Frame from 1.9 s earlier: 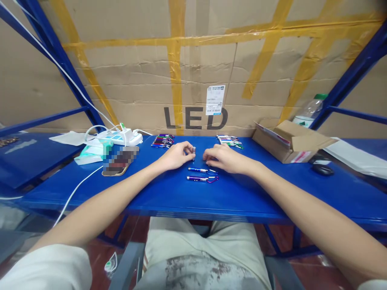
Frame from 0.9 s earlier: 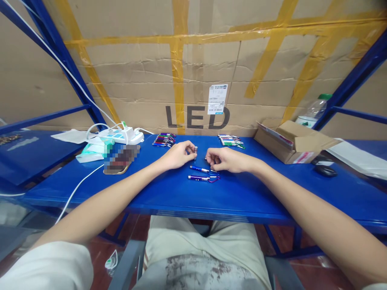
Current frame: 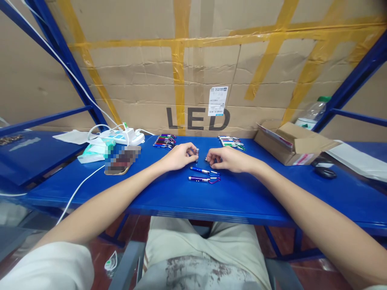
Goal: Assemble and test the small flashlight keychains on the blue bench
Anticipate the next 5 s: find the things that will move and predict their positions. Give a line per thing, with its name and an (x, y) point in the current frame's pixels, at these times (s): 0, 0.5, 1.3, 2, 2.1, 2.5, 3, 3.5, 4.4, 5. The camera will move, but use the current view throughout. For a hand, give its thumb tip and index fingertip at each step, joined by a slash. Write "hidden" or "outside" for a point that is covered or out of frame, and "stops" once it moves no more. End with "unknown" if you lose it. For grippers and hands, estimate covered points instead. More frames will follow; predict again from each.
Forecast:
silver flashlight body: (197, 151) (198, 151) (201, 157) (201, 157) (201, 157) (202, 157) stops
left hand: (198, 157)/(197, 154) (199, 158)/(199, 155) (203, 162)/(206, 159) (204, 163)/(206, 159) (203, 163)/(206, 159) (203, 163)/(206, 159) (203, 160)/(206, 156) (201, 156)/(205, 155) (199, 156)/(205, 154) (202, 158)/(208, 156)
right hand: (213, 167)/(208, 164) (215, 164)/(209, 159) (209, 156)/(205, 146) (208, 158)/(204, 148) (208, 157)/(204, 148) (208, 157)/(203, 148) (209, 154)/(205, 146) (211, 148)/(209, 144) (211, 160)/(208, 163) (210, 161)/(212, 162)

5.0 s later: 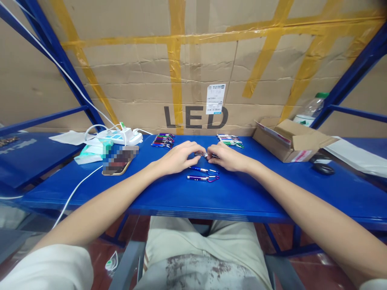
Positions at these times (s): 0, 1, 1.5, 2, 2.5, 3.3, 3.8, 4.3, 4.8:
silver flashlight body: (202, 154) (201, 153) (201, 154) (199, 152) (199, 152) (198, 153) (195, 157) (189, 150) (189, 148)
left hand: (200, 157)/(206, 155) (198, 157)/(204, 155) (199, 158)/(205, 156) (198, 155)/(202, 152) (198, 155)/(202, 152) (196, 153)/(200, 153) (195, 153)/(198, 157) (188, 149)/(190, 150) (186, 148)/(189, 148)
right hand: (208, 160)/(210, 161) (210, 162)/(208, 157) (212, 159)/(208, 156) (206, 150)/(205, 144) (205, 152)/(202, 145) (208, 148)/(206, 149) (207, 157)/(204, 159) (205, 159)/(199, 160) (204, 157)/(198, 159)

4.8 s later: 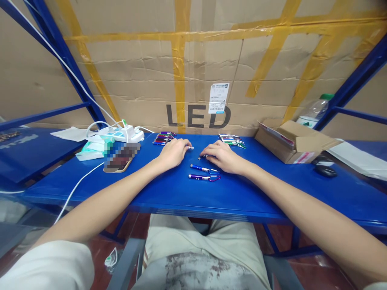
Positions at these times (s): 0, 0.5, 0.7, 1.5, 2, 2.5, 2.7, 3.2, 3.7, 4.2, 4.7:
silver flashlight body: (190, 147) (191, 147) (191, 147) (186, 144) (187, 145) (194, 142) (197, 144) (202, 147) (200, 149) (201, 151) (203, 155)
small button battery: hidden hidden hidden (198, 138) (202, 141) (209, 146) (210, 144) (207, 146) (205, 147) (205, 148) (207, 155)
left hand: (188, 147)/(191, 147) (188, 146)/(191, 147) (188, 146)/(192, 147) (184, 143)/(187, 145) (185, 144)/(188, 145) (194, 142)/(195, 144) (196, 144)/(199, 142) (203, 152)/(202, 148) (204, 153)/(201, 149) (207, 155)/(202, 151) (212, 164)/(208, 157)
right hand: (206, 157)/(199, 158) (208, 157)/(205, 157) (211, 153)/(204, 151) (203, 139)/(198, 141) (208, 142)/(204, 142) (211, 147)/(205, 144) (211, 145)/(208, 141) (208, 147)/(206, 138) (208, 148)/(203, 139) (208, 148)/(202, 140) (209, 154)/(203, 144)

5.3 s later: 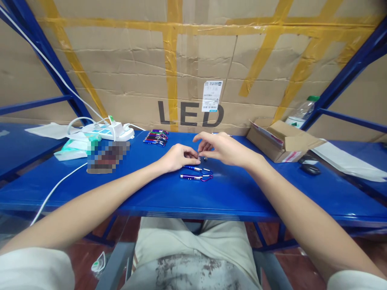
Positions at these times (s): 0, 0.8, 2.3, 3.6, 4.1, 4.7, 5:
silver flashlight body: (195, 156) (197, 153) (185, 145) (187, 145) (187, 145) (189, 147) (194, 150)
small button battery: hidden hidden hidden hidden (198, 162) (200, 156) (199, 147)
left hand: (201, 163)/(199, 160) (199, 161)/(197, 158) (186, 152)/(188, 149) (188, 153)/(188, 152) (188, 153)/(188, 151) (191, 154)/(190, 153) (195, 156)/(196, 154)
right hand: (201, 154)/(193, 145) (203, 149)/(199, 146) (195, 160)/(195, 163) (200, 161)/(199, 158) (201, 165)/(199, 164) (204, 158)/(200, 152) (203, 149)/(202, 141)

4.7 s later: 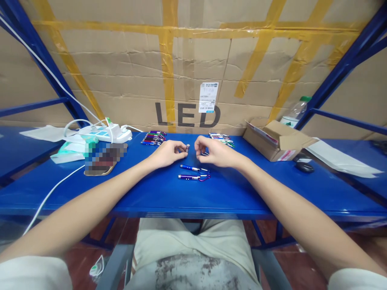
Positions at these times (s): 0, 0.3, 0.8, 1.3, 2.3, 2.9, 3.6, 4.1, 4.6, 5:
small button battery: (197, 156) (196, 148) (195, 150) (195, 149) (190, 147) hidden hidden hidden hidden hidden
right hand: (202, 158)/(198, 152) (200, 150)/(199, 141) (197, 151)/(197, 143) (198, 150)/(196, 140) (197, 147)/(191, 148) (199, 153)/(196, 152) (200, 156)/(200, 157) (200, 152)/(200, 157) (201, 157)/(198, 158) (201, 148)/(198, 144)

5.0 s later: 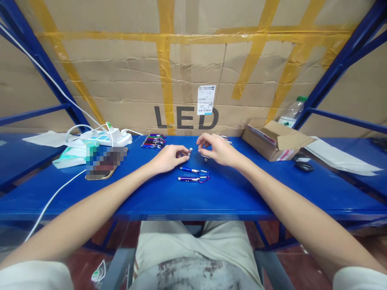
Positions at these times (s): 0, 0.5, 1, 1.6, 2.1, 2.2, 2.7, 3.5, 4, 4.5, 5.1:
left hand: (190, 158)/(190, 157) (191, 159)/(193, 158) (191, 160)/(193, 158) (189, 157)/(191, 154) (190, 157)/(192, 154) (190, 157)/(192, 155) (192, 156)/(194, 153) (189, 153)/(190, 152) (188, 149)/(189, 148) (188, 151)/(189, 151) (186, 150)/(189, 148)
right hand: (200, 150)/(197, 146) (197, 151)/(193, 146) (194, 153)/(191, 147) (206, 158)/(204, 158) (205, 151)/(202, 152) (202, 145)/(200, 146) (198, 145)/(198, 148) (196, 150)/(199, 149) (194, 148)/(198, 147) (196, 150)/(198, 151) (196, 152)/(200, 150)

